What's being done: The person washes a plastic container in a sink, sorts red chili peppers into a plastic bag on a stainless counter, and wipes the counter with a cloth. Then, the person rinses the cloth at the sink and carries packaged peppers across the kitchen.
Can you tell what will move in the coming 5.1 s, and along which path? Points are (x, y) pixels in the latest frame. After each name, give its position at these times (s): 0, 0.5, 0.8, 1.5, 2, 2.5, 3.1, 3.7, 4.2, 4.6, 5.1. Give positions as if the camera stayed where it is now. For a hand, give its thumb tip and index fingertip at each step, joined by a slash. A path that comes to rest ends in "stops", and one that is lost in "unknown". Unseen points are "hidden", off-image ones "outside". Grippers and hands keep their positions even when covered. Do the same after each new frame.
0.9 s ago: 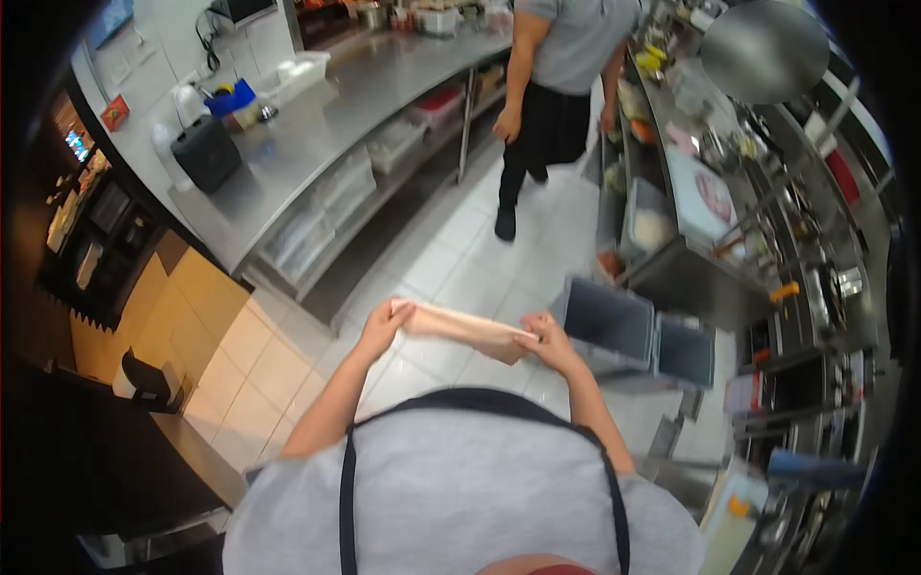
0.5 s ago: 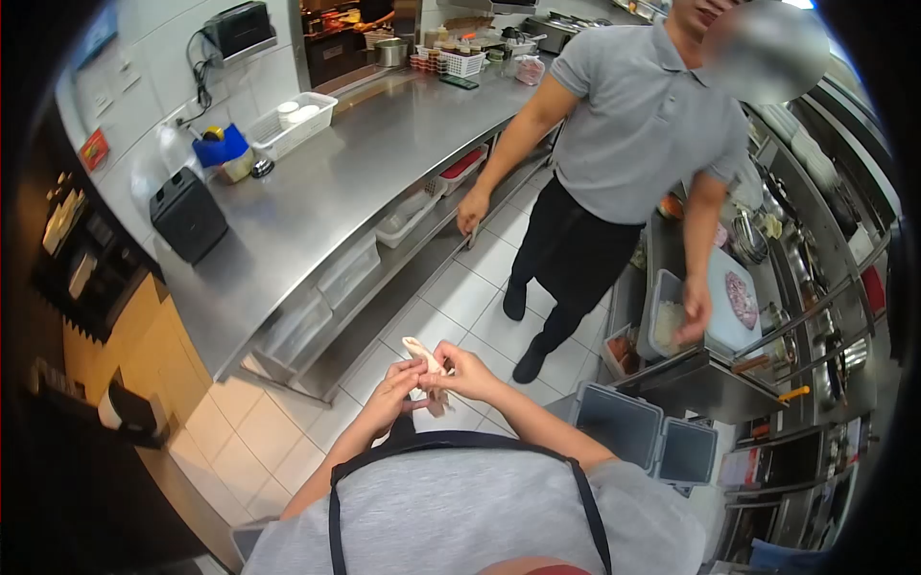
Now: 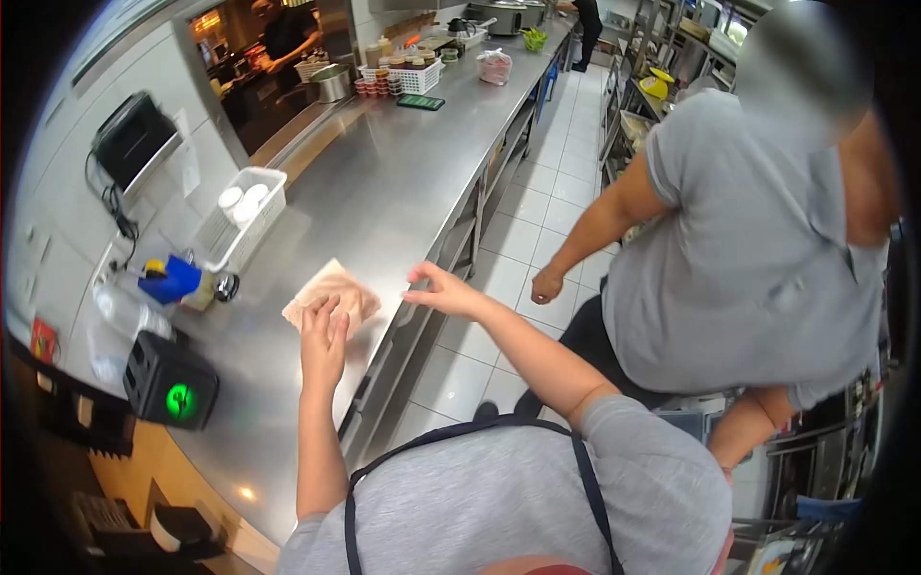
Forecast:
peach cleaning cloth: (331, 298) (324, 277) (351, 205) (490, 72) (517, 67) (526, 63) (525, 64) (525, 64) (525, 64) (525, 64) hidden
plastic-bagged tub of red chilies: (494, 66) (494, 66) (494, 66) (494, 66) (494, 66) (494, 66) (494, 66) (490, 62) (501, 47) (518, 40) (560, 29)
clear tub of green chilies: (534, 39) (534, 39) (534, 39) (534, 39) (534, 39) (534, 39) (534, 39) (536, 37) (567, 36) (588, 39) (597, 34)
left hand: (348, 321)/(341, 302) (361, 254)/(341, 245) (377, 182)/(377, 177) (515, 54)/(511, 53) (539, 47)/(536, 47) (542, 54)/(540, 49) (517, 45)/(510, 37) (506, 59)/(498, 56) (515, 47)/(507, 43) (527, 40)/(524, 37) (564, 30)/(560, 27)
right hand: (406, 297)/(413, 284) (503, 232)/(508, 236) (518, 182)/(522, 190) (618, 201)/(619, 209) (601, 154)/(604, 160) (612, 165)/(614, 171) (541, 43)/(543, 39) (540, 42)/(545, 41) (570, 41)/(576, 41) (591, 44)/(596, 44) (599, 39)/(604, 39)

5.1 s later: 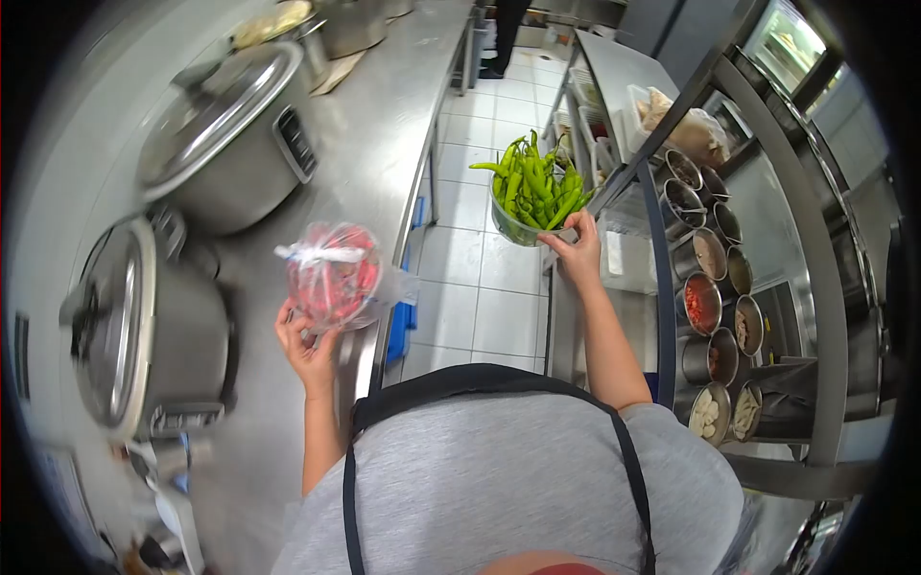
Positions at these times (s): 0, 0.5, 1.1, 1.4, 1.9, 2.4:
plastic-bagged tub of red chilies: (335, 275) (491, 125) (471, 43) (499, 15) (518, 3) outside
clear tub of green chilies: (535, 193) (588, 112) (624, 53) (641, 64) (645, 50) (646, 44)
left hand: (341, 327)/(315, 326) (490, 143)/(476, 130) (472, 47)/(465, 36) (495, 15)/(489, 6) (518, 2)/outside outside
right hand: (545, 236)/(570, 230) (594, 143)/(611, 141) (616, 63)/(627, 68) (633, 74)/(643, 80) (640, 57)/(648, 63) (638, 52)/(644, 54)

